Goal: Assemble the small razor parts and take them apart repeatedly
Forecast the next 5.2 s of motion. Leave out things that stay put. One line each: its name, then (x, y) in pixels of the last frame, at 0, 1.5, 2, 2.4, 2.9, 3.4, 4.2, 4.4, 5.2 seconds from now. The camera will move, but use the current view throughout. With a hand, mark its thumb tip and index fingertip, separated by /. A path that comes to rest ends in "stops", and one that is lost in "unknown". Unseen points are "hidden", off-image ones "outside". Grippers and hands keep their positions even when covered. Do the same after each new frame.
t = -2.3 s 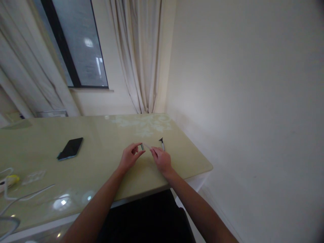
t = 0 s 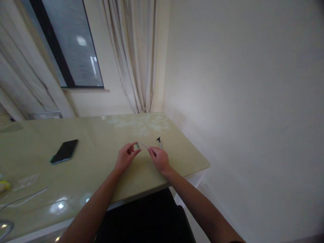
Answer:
green and black razor cartridge: (138, 146) (144, 148) (155, 144) stops
white toothbrush with dark bristles: (147, 148) (169, 134) (173, 137) (174, 140) (171, 142) (172, 141) (175, 141) stops
left hand: (140, 149)/(138, 143) (146, 151)/(144, 145) (155, 148)/(154, 143) (152, 148)/(151, 143) (152, 147)/(151, 143) (152, 146)/(151, 142) (144, 145)/(140, 152) (143, 148)/(137, 157) (145, 155)/(151, 159)
right hand: (148, 150)/(146, 149) (165, 140)/(161, 137) (171, 143)/(169, 139) (172, 145)/(169, 143) (171, 147)/(169, 143) (170, 147)/(168, 143) (169, 144)/(168, 145) (160, 153)/(162, 157) (135, 176)/(133, 171)

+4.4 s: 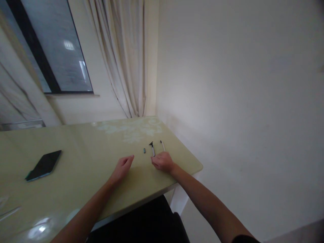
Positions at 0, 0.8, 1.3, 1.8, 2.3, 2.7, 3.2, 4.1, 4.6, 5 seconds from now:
green and black razor cartridge: (145, 151) (145, 151) (145, 151) (145, 151) (144, 151) (132, 149) (107, 157) (104, 158) stops
black and silver razor handle: (153, 150) (153, 150) (153, 150) (153, 150) (152, 148) (153, 147) (148, 147) (115, 153) (114, 157) (114, 157)
white toothbrush with dark bristles: (164, 148) (164, 148) (164, 148) (164, 148) (164, 148) (164, 148) (164, 148) (164, 148) (161, 145) (141, 149)
green and black razor cartridge: (151, 143) (151, 143) (151, 143) (151, 143) (150, 143) (151, 143) (146, 142) (113, 149) stops
left hand: (135, 155)/(129, 165) (136, 162)/(143, 166) (134, 163)/(142, 164) (135, 152)/(139, 159) (145, 153)/(144, 148) (133, 152)/(133, 148) (108, 158)/(108, 155) (106, 160)/(106, 157) stops
right hand: (153, 159)/(155, 162) (127, 186)/(125, 180) (128, 185)/(125, 181) (128, 171)/(128, 170) (153, 147)/(153, 145) (155, 150)/(154, 147) (150, 151)/(149, 148) (116, 156)/(117, 153) (163, 147)/(164, 145) (145, 151)/(143, 148)

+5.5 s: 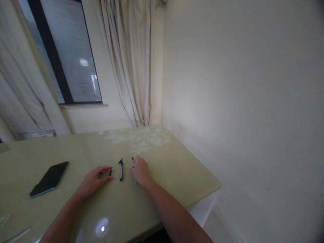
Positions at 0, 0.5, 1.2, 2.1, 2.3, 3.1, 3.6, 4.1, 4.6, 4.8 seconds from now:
black and silver razor handle: (122, 170) (122, 170) (122, 170) (122, 170) (122, 170) (121, 169) (152, 157) (155, 155) (155, 158) (155, 159)
white toothbrush with dark bristles: (135, 167) (134, 168) (144, 164) stops
green and black razor cartridge: (120, 161) (120, 161) (120, 161) (120, 161) (120, 161) (118, 160) (152, 147) (151, 149) (149, 153) (149, 154)
left hand: (112, 175)/(111, 169) (111, 175)/(110, 169) (102, 171)/(98, 177) (101, 175)/(95, 186) (103, 175)/(95, 186) (123, 170)/(120, 177) (151, 164)/(150, 165) (150, 158)/(148, 146) (152, 157)/(152, 149) (152, 157)/(152, 150)
right hand: (134, 168)/(134, 163) (134, 165)/(136, 160) (155, 155)/(158, 163) (158, 152)/(162, 159) (159, 151)/(163, 159) (159, 151)/(164, 158) (150, 155)/(147, 160) (155, 151)/(153, 162) (154, 154)/(155, 166) (154, 154)/(155, 166)

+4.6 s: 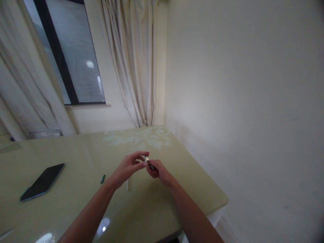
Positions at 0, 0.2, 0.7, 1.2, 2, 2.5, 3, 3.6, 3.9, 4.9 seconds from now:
green and black razor cartridge: (103, 179) (103, 179) (103, 179) (103, 179) (103, 179) (103, 179) (103, 179) (104, 177) (137, 170) (139, 173)
black and silver razor handle: (150, 165) (151, 166) (150, 166) (149, 166) (158, 157) (163, 154) (168, 152) (154, 155) (148, 163) (149, 166)
green and black razor cartridge: (145, 159) (145, 160) (145, 161) (144, 164) (142, 163) (160, 165) stops
left hand: (147, 164)/(149, 154) (148, 163)/(149, 155) (147, 164)/(148, 157) (145, 167)/(147, 159) (146, 167)/(145, 159) (163, 168)/(160, 162) (156, 168)/(154, 160) (106, 180)/(105, 174) (138, 171)/(138, 163) (143, 175)/(142, 165)
right hand: (150, 160)/(152, 173) (150, 160)/(152, 173) (149, 161)/(153, 173) (148, 162)/(152, 174) (157, 152)/(155, 162) unknown

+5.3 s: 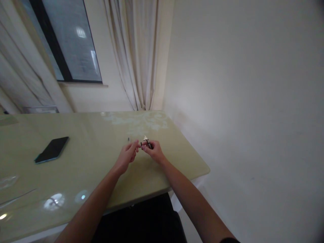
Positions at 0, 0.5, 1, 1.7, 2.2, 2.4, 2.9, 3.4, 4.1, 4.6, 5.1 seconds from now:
green and black razor cartridge: (141, 144) hidden hidden (141, 146) (138, 146) (137, 146) (137, 147) (137, 147) (138, 151) (138, 150) (137, 147)
black and silver razor handle: (148, 143) (150, 147) (150, 143) (146, 146) (146, 146) (145, 148) (143, 148) (141, 148) stops
left hand: (139, 140)/(140, 147) (143, 143)/(142, 152) (141, 144)/(141, 148) (142, 153)/(141, 144) (141, 150)/(140, 141) (139, 150)/(140, 141) (139, 151)/(139, 142) (140, 151)/(140, 143) (140, 155)/(140, 147) (140, 154)/(140, 146) (139, 152)/(139, 144)
right hand: (141, 147)/(142, 148) (142, 149)/(143, 148) (146, 143)/(144, 145) (140, 150)/(141, 152) (145, 141)/(140, 149) (145, 143)/(141, 152) (144, 145)/(141, 154) (143, 146)/(139, 153) (143, 149)/(141, 155) (143, 148)/(139, 154) (142, 148)/(139, 153)

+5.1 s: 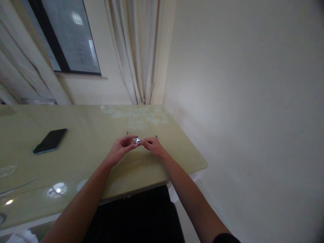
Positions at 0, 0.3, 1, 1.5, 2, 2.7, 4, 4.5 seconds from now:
green and black razor cartridge: (136, 140) (135, 142) (163, 130) stops
black and silver razor handle: (139, 142) (139, 143) (166, 133) (165, 135) hidden hidden (166, 139) (166, 139)
white toothbrush with dark bristles: (128, 134) (128, 134) (128, 140) (135, 139) (158, 132) (168, 131) (141, 131) (142, 131)
green and black razor cartridge: (156, 138) (156, 138) (156, 138) (156, 138) (154, 138) (152, 138) (136, 137) (135, 137)
left hand: (138, 145)/(138, 138) (138, 146)/(138, 138) (129, 145)/(125, 150) (135, 145)/(132, 150) (154, 141)/(152, 145) (152, 141)/(152, 137) (138, 138)/(135, 134) (137, 137)/(134, 135)
right hand: (141, 141)/(138, 146) (140, 143)/(140, 148) (166, 133)/(165, 137) (164, 134)/(165, 136) (157, 133)/(155, 139) (167, 129)/(163, 136) (138, 136)/(141, 141) (138, 136)/(142, 141)

